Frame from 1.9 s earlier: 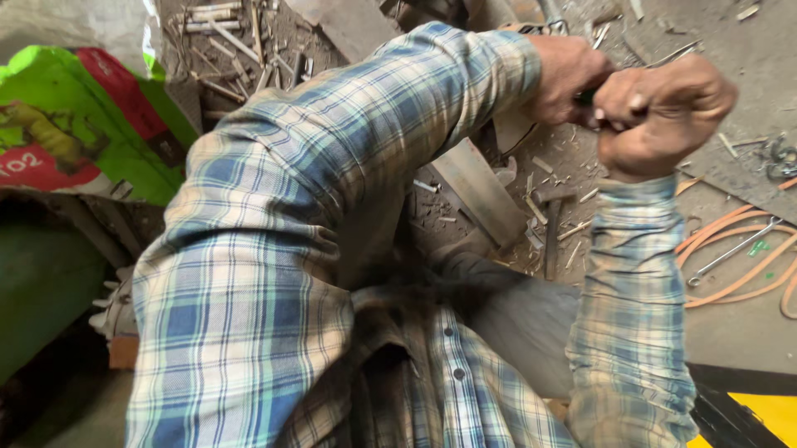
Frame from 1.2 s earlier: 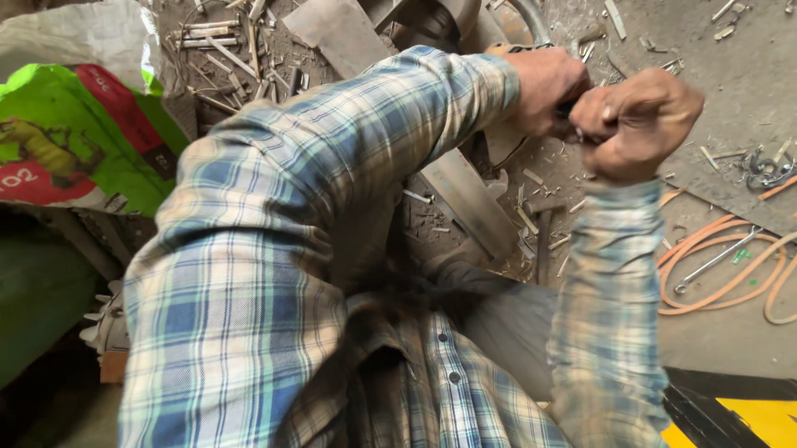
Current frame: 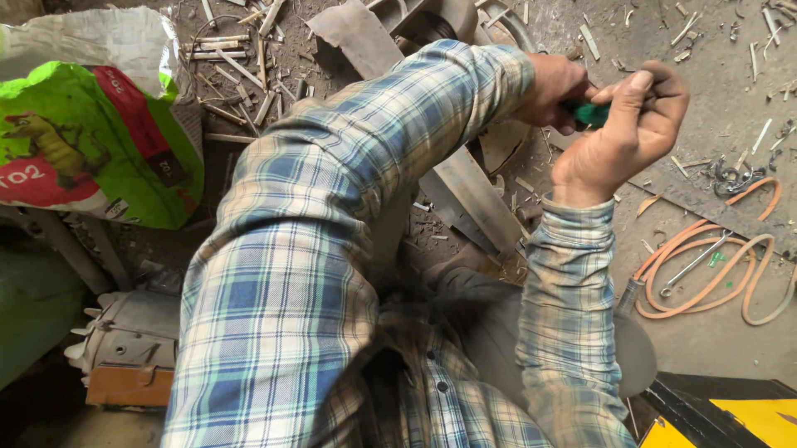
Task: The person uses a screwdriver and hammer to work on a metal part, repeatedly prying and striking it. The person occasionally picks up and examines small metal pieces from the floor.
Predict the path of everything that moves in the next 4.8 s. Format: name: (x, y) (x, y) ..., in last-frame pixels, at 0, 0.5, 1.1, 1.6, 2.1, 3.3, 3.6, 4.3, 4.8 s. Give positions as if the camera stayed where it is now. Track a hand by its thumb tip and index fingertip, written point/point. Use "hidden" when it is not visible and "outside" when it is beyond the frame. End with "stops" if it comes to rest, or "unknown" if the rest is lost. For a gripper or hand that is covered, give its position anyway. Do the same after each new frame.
green-handled screwdriver: (588, 115) (571, 115) (575, 116) (576, 118) (584, 122) (576, 119) (579, 121) (571, 116) (569, 158)
left hand: (565, 136)/(574, 118) (568, 136)/(573, 119) (571, 133)/(571, 122) (572, 136)/(575, 119) (559, 130)/(575, 120) (572, 141)/(572, 116) (568, 139)/(588, 114) (562, 142)/(583, 107) (567, 175)/(564, 149)
right hand: (647, 75)/(637, 76) (686, 83)/(634, 102) (690, 96)/(637, 108) (674, 95)/(638, 103) (595, 103)/(616, 103) (660, 91)/(629, 99) (698, 82)/(650, 102) (678, 85)/(639, 96) (610, 118)/(594, 152)

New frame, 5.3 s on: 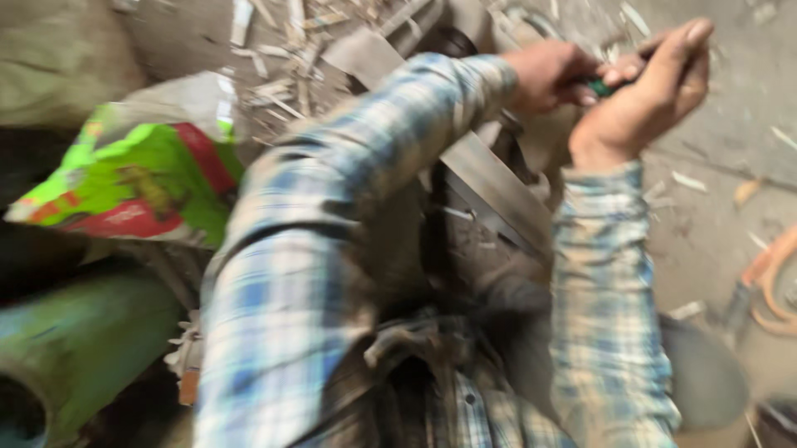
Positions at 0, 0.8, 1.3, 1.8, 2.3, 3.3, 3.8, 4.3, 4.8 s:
green-handled screwdriver: (600, 87) (597, 68) (587, 72) (589, 61) (568, 70) (578, 66) (572, 69) (601, 59) (604, 54)
left hand: (588, 105)/(594, 84) (578, 91)/(593, 63) (578, 98)/(592, 71) (584, 86)/(606, 61) (581, 96)/(591, 71) (589, 88)/(594, 70) (582, 97)/(576, 68) (587, 84)/(583, 65) (586, 88)/(589, 65)
right hand: (704, 35)/(653, 67) (655, 13)/(631, 36) (704, 21)/(653, 51) outside/(655, 27) (645, 30)/(626, 56) (653, 21)/(617, 42) (648, 6)/(616, 30) (634, 12)/(649, 9) (629, 25)/(636, 17)

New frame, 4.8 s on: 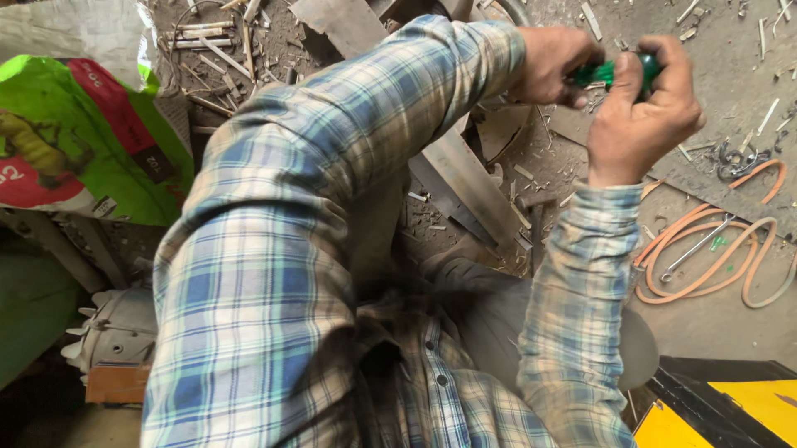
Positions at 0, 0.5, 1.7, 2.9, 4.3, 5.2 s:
green-handled screwdriver: (603, 73) (600, 71) (607, 79) (606, 79) (587, 82) (571, 100)
left hand: (580, 104)/(583, 81) (566, 88)/(587, 74) (559, 101)/(587, 85) (569, 101)/(599, 66) (565, 104)/(561, 84) (543, 117)/(537, 98)
right hand: (634, 50)/(641, 44) (605, 79)/(608, 50) (604, 84)/(641, 73) (617, 84)/(617, 76) (641, 47)/(623, 70) (662, 52)/(632, 57)

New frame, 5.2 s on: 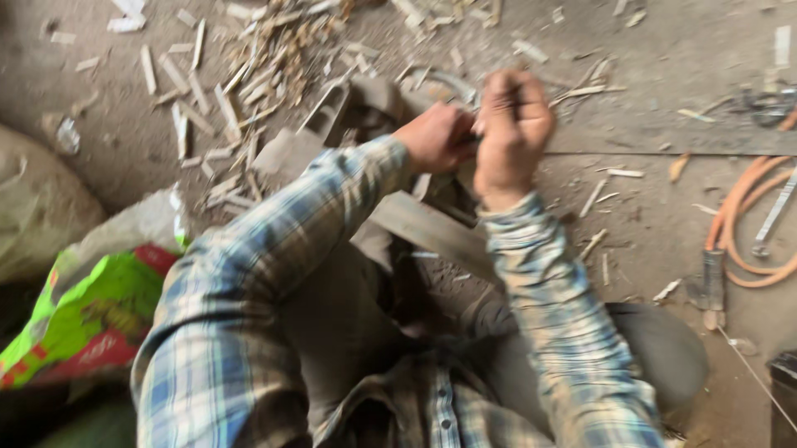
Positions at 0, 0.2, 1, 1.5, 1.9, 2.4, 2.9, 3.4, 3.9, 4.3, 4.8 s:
green-handled screwdriver: (477, 134) hidden hidden hidden hidden hidden hidden hidden (484, 118) (491, 97) (492, 104)
left hand: (476, 151)/(465, 140) (457, 159)/(457, 124) (440, 156)/(448, 141) (439, 154)/(444, 144) (437, 157)/(440, 147) (433, 159)/(438, 150) (434, 156)/(441, 147) (448, 156)/(442, 150) (478, 133)/(485, 118) (481, 124)/(491, 106) (483, 126)/(486, 106)
right hand: (501, 80)/(490, 90) (454, 92)/(443, 99) (429, 108)/(423, 111) (467, 95)/(458, 95) (433, 103)/(415, 119) (459, 95)/(446, 114) (454, 102)/(449, 96) (451, 97)/(440, 116) (478, 96)/(493, 94) (483, 109)/(511, 102) (484, 103)/(505, 91)

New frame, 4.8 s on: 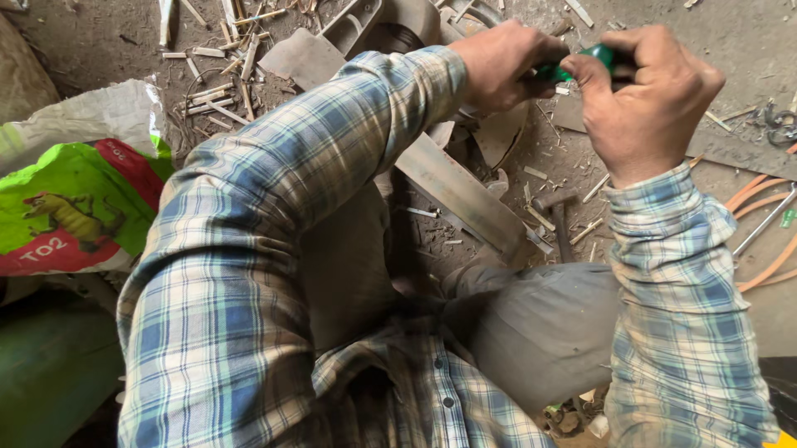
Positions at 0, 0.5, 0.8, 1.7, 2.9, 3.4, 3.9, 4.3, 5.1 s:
green-handled screwdriver: (573, 67) (558, 66) (558, 61) (565, 60) (551, 47) (553, 57) (526, 64) (546, 51) (542, 69)
left hand: (548, 91)/(556, 68) (536, 90)/(547, 66) (539, 96)/(534, 52) (541, 87)/(554, 66) (530, 80)/(532, 57) (534, 98)/(536, 70) (548, 90)/(559, 37) (529, 73)/(540, 60) (549, 92)/(562, 37)
right hand: (574, 64)/(606, 53) (560, 62)/(590, 54) (566, 70)/(565, 53) (554, 55)/(595, 69) (543, 66)/(553, 27) (548, 61)/(605, 61) (555, 68)/(556, 75) (529, 69)/(555, 32) (574, 77)/(567, 77)

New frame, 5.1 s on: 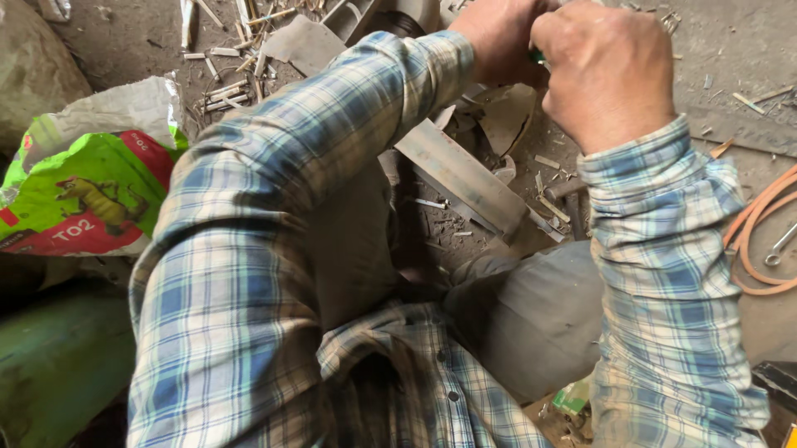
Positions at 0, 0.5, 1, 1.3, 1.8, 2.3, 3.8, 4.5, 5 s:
green-handled screwdriver: (537, 55) (537, 47) (544, 44) (537, 59) (561, 34) hidden (540, 40) (550, 36) (551, 28)
left hand: (546, 81)/(558, 26) (522, 73)/(522, 61) (532, 85)/(531, 55) (549, 83)/(554, 28) (532, 70)/(542, 53) (541, 75)/(560, 17) (537, 79)/(547, 26) (540, 65)/(536, 26) (533, 63)/(539, 28)
right hand: (567, 58)/(559, 59) (527, 57)/(545, 37) (551, 44)/(583, 35) (549, 53)/(548, 58) (542, 32)/(601, 26) (558, 55)/(548, 52) (550, 15)/(593, 9) (546, 39)/(597, 40) (542, 48)/(589, 45)

